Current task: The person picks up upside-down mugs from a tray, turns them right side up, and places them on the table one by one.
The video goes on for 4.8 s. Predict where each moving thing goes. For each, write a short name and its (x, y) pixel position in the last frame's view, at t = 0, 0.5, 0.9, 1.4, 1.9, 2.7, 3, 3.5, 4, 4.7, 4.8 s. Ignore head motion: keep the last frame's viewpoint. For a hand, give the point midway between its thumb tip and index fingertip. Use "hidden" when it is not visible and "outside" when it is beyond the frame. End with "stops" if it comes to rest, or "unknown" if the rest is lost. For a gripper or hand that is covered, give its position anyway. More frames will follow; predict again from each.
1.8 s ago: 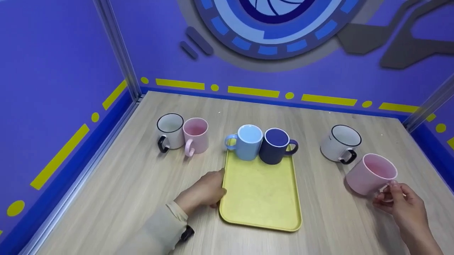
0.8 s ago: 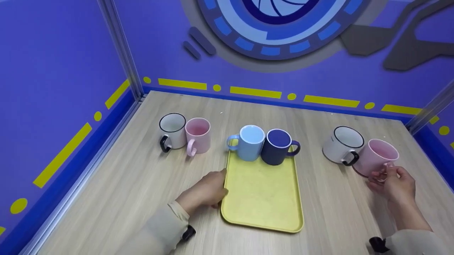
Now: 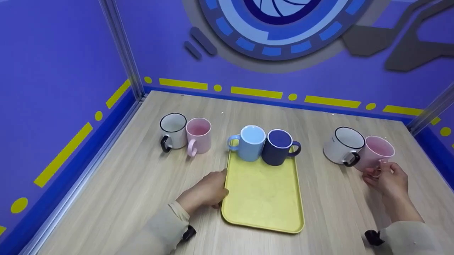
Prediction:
light blue mug: (251, 143) (251, 143) (251, 143) (251, 143) (251, 143) (251, 143) (251, 143) (251, 143) (251, 145) (254, 151) (256, 152)
left hand: (230, 185) (232, 186) (235, 183) (232, 167) (230, 149) (236, 139) (237, 140) (240, 143) (240, 146) (241, 151) (242, 153)
right hand: (379, 165) (386, 166) (385, 170) (348, 171) (301, 167) (265, 162) stops

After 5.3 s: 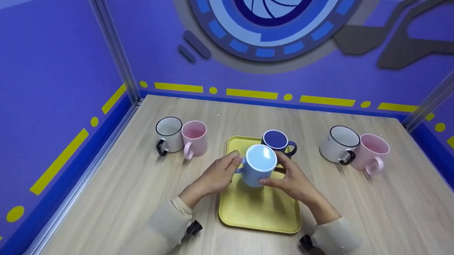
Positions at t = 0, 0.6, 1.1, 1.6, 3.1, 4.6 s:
light blue mug: (258, 166) (264, 177) (265, 184) (265, 186) (265, 190) (263, 190)
left hand: (242, 165) (247, 175) (248, 181) (249, 184) (250, 179) (249, 176)
right hand: (264, 168) (267, 178) (268, 185) (268, 188) (271, 183) (269, 186)

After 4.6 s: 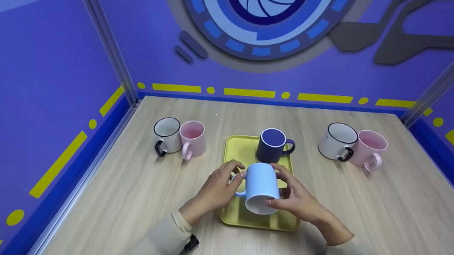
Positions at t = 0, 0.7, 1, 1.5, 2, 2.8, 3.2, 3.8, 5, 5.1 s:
left hand: (247, 174) (248, 193) (249, 194) (249, 192) (247, 189) (247, 187) (246, 187) (245, 188) stops
right hand: (268, 185) (270, 180) (271, 179) (273, 177) (274, 179) (278, 192) (278, 192) (277, 192) (297, 191) (299, 193)

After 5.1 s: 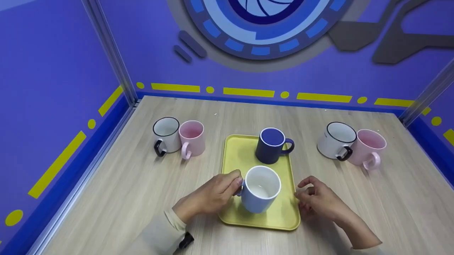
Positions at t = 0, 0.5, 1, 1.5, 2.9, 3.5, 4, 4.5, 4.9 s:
light blue mug: (260, 189) (260, 190) (257, 188) (236, 177) (168, 162) stops
left hand: (242, 188) (242, 188) (240, 187) (221, 183) (163, 178) (163, 178) (165, 177) (165, 176) (159, 177)

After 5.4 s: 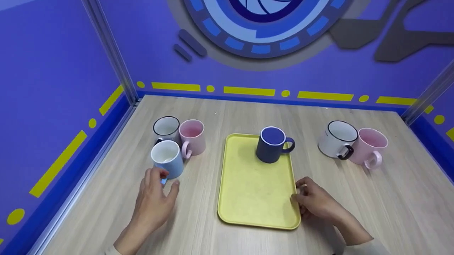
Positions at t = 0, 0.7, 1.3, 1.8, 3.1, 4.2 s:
left hand: (176, 180) (213, 177) (243, 166) (261, 152) (270, 147) (266, 151)
right hand: (295, 194) (297, 189) (299, 166) (299, 148) (292, 143) (290, 149)

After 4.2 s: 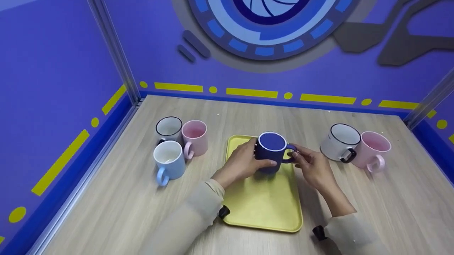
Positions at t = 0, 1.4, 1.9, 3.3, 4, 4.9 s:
dark blue mug: (270, 152) (263, 174) (266, 174) (266, 177) (267, 174) (268, 173)
left hand: (269, 153) (262, 168) (265, 172) (263, 173) (269, 174) (271, 181)
right hand: (293, 152) (285, 174) (288, 174) (289, 182) (291, 178) (291, 173)

